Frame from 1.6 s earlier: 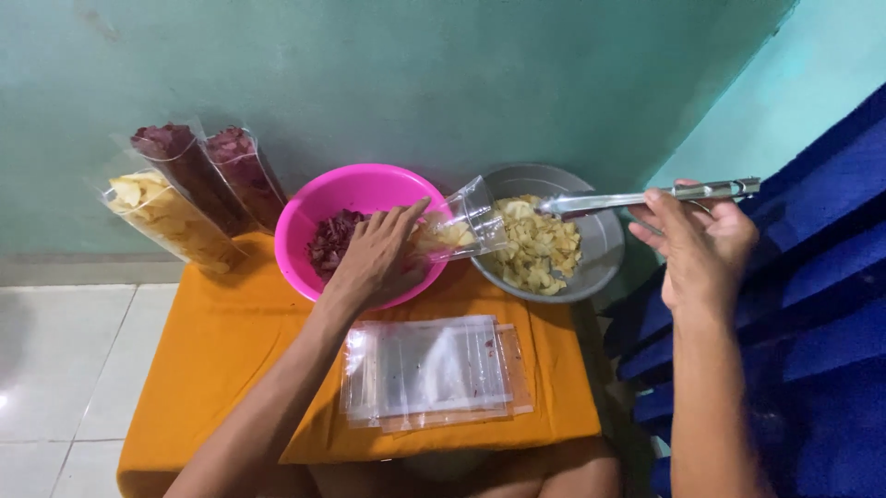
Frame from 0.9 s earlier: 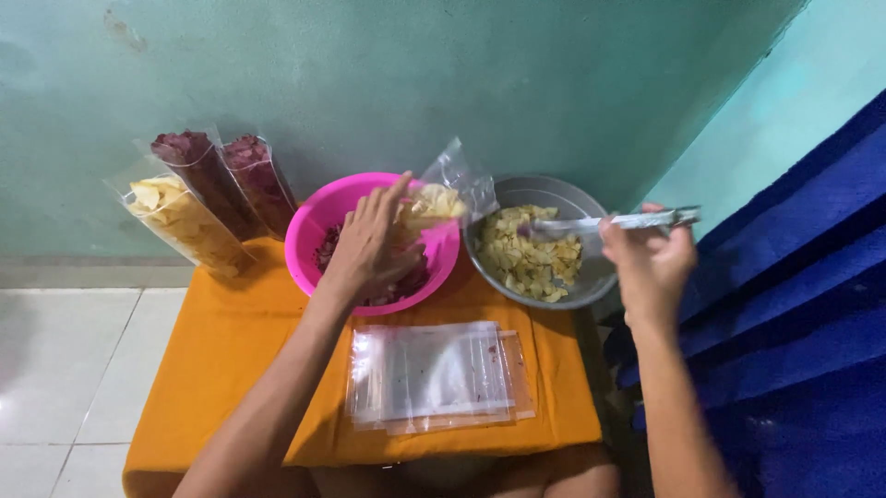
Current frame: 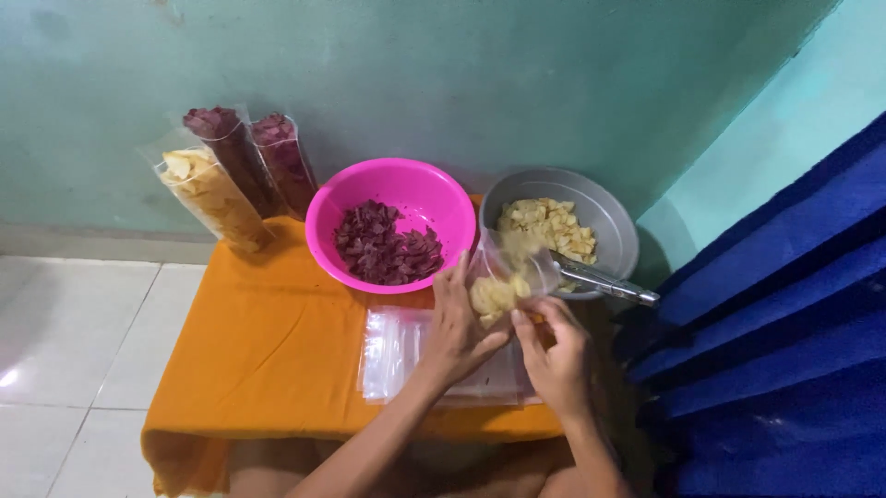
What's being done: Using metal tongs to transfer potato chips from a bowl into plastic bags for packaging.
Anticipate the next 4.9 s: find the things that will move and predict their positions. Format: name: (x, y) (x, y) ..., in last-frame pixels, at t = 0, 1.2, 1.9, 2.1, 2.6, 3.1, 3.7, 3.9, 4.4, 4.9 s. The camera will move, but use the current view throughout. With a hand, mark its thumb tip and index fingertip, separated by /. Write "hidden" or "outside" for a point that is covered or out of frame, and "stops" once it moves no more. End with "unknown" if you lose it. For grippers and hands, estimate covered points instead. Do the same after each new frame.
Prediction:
clear plastic bag partly filled with yellow chips: (501, 288) (466, 310) (455, 320) (418, 309) (334, 316) (289, 325) (355, 344) (356, 350) stops
stack of empty clear plastic bags: (429, 357) (429, 357) (429, 357) (429, 357) (429, 357) (429, 357) (465, 360) (471, 362) (467, 359) (462, 359)
left hand: (510, 328)/(469, 255) (474, 346)/(461, 286) (463, 358)/(457, 306) (436, 340)/(418, 291) (368, 339)/(332, 287) (315, 350)/(281, 304) (352, 362)/(357, 329) (356, 368)/(356, 324) (357, 370)/(358, 328) (360, 369)/(363, 332)
right hand: (517, 319)/(519, 306) (492, 355)/(485, 333) (498, 339)/(502, 317) (494, 340)/(498, 321) (504, 371)/(515, 333) (483, 352)/(510, 312) (535, 348)/(550, 312) (545, 333)/(547, 310) (539, 338)/(545, 315) (509, 341)/(522, 357)

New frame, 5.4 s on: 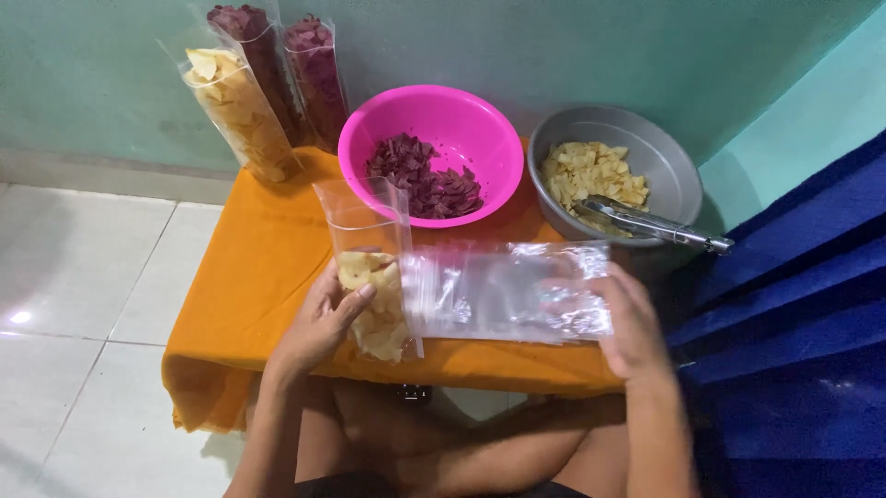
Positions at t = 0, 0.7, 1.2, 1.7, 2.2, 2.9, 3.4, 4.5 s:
metal tongs: (651, 224) (651, 224) (651, 224) (651, 224) (651, 224) (651, 224) (651, 224) (688, 172)
clear plastic bag partly filled with yellow chips: (371, 273) (358, 270) (361, 274) (360, 278) (353, 276) (494, 239) (509, 256) (520, 228)
stack of empty clear plastic bags: (505, 292) (494, 291) (497, 289) (491, 290) (482, 294) (465, 300) stops
left hand: (369, 291)/(371, 252) (359, 284)/(361, 252) (359, 288)/(365, 254) (359, 295)/(362, 258) (352, 293)/(357, 254) (512, 274)/(492, 207) (560, 277)/(455, 215) (551, 262)/(498, 182)
right hand: (598, 283)/(592, 270) (549, 301)/(583, 271) (575, 281)/(588, 266) (567, 271)/(572, 275) (541, 275)/(559, 275) (472, 320)/(521, 242) (502, 301)/(524, 283) (704, 181)/(729, 169)

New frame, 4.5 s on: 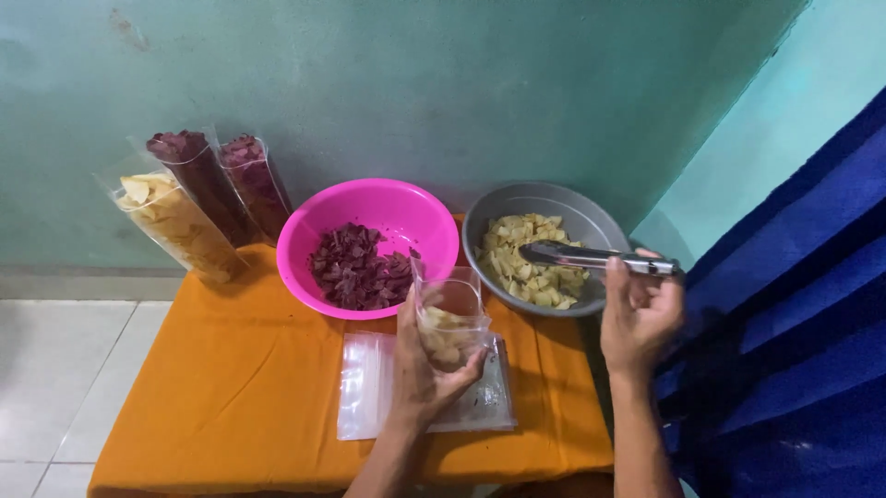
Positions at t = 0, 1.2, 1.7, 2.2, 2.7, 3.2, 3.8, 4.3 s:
metal tongs: (598, 259) (703, 221) (595, 223) (630, 191) (613, 237) (606, 245) (643, 209) (649, 214)
clear plastic bag partly filled with yellow chips: (448, 322) (484, 289) (488, 296) (471, 291) (461, 295) (471, 297) (479, 298) (480, 296)
left hand: (485, 351)/(419, 282) (494, 357)/(439, 287) (490, 360)/(447, 290) (488, 351)/(427, 287) (479, 334)/(428, 288) (490, 340)/(438, 286) (493, 354)/(438, 290) (487, 352)/(440, 288)
right hand: (614, 266)/(636, 252) (745, 222)/(776, 201) (622, 203)/(622, 180) (672, 171)/(680, 151) (634, 226)/(653, 222) (626, 233)/(646, 229) (693, 191)/(703, 180) (695, 200)/(707, 197)

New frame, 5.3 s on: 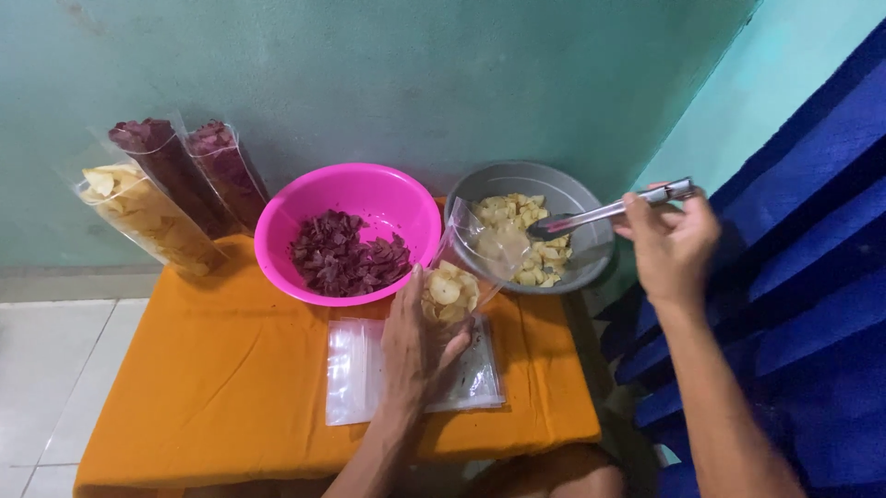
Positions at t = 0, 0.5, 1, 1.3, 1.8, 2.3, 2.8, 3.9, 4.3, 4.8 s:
metal tongs: (609, 210) (579, 229) (668, 177) (589, 211) (616, 174) (575, 218) (660, 184) (571, 214) (586, 211) (576, 214)
right hand: (631, 197)/(651, 186) (591, 220)/(607, 213) (720, 163)/(733, 150) (622, 186)/(626, 168) (662, 157)/(671, 144) (590, 219)/(603, 203) (705, 179)/(722, 165) (579, 198)/(596, 202) (601, 195)/(618, 196) (585, 197)/(601, 203)

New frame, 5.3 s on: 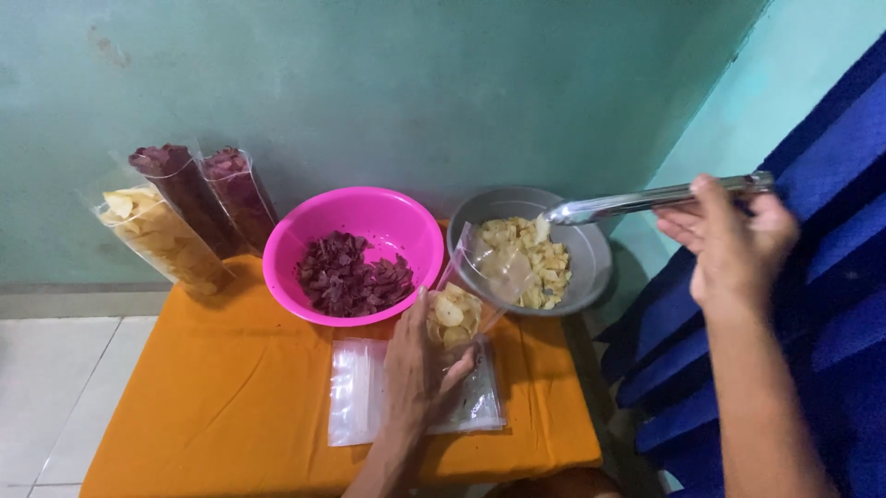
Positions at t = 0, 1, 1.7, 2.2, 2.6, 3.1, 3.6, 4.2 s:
metal tongs: (656, 198) (622, 205) (589, 251) (610, 237) (605, 239) (673, 191) (561, 208) (612, 191)
right hand: (704, 185)/(718, 187) (664, 196)/(677, 185) (599, 245)/(607, 230) (627, 230)/(640, 214) (621, 229)/(631, 223) (719, 181)/(730, 171) (578, 193)/(578, 175) (646, 174)/(661, 159)

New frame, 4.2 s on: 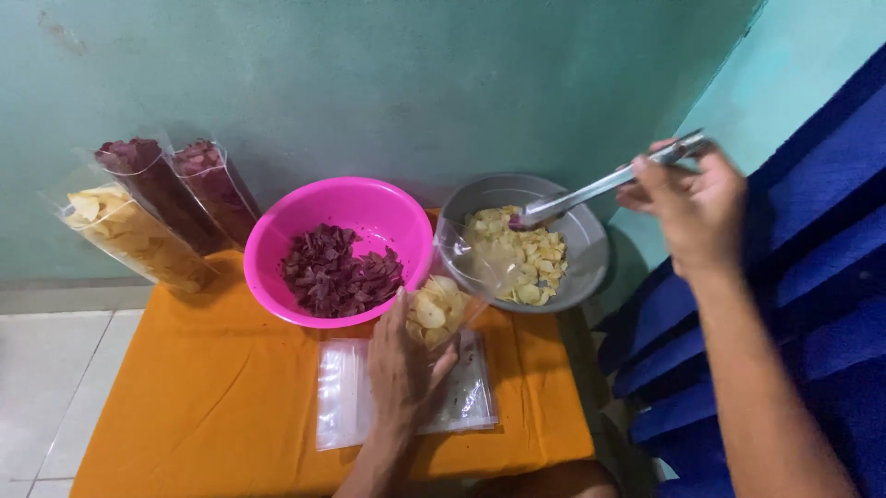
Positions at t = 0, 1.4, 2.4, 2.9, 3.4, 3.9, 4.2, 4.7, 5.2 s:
metal tongs: (606, 184) (589, 198) (564, 227) (668, 179) (564, 225) (569, 250) (551, 279) (542, 292) (542, 292)
clear plastic bag partly filled with yellow chips: (448, 295) (459, 297) (439, 294) (452, 297) (459, 299) (443, 320) (434, 328) (425, 357) (433, 344)
left hand: (459, 350)/(401, 297) (470, 344)/(418, 294) (461, 346)/(404, 293) (463, 348)/(410, 296) (471, 354)/(419, 294) (470, 347)/(408, 288) (466, 357)/(403, 301) (393, 371)/(387, 334) (408, 369)/(408, 359)
right hand: (643, 165)/(659, 148) (628, 180)/(645, 161) (589, 219)/(599, 206) (727, 172)/(740, 156) (601, 208)/(608, 183) (576, 257)/(603, 240) (562, 301)/(589, 280) (466, 363)/(462, 357) (461, 363)/(459, 353)

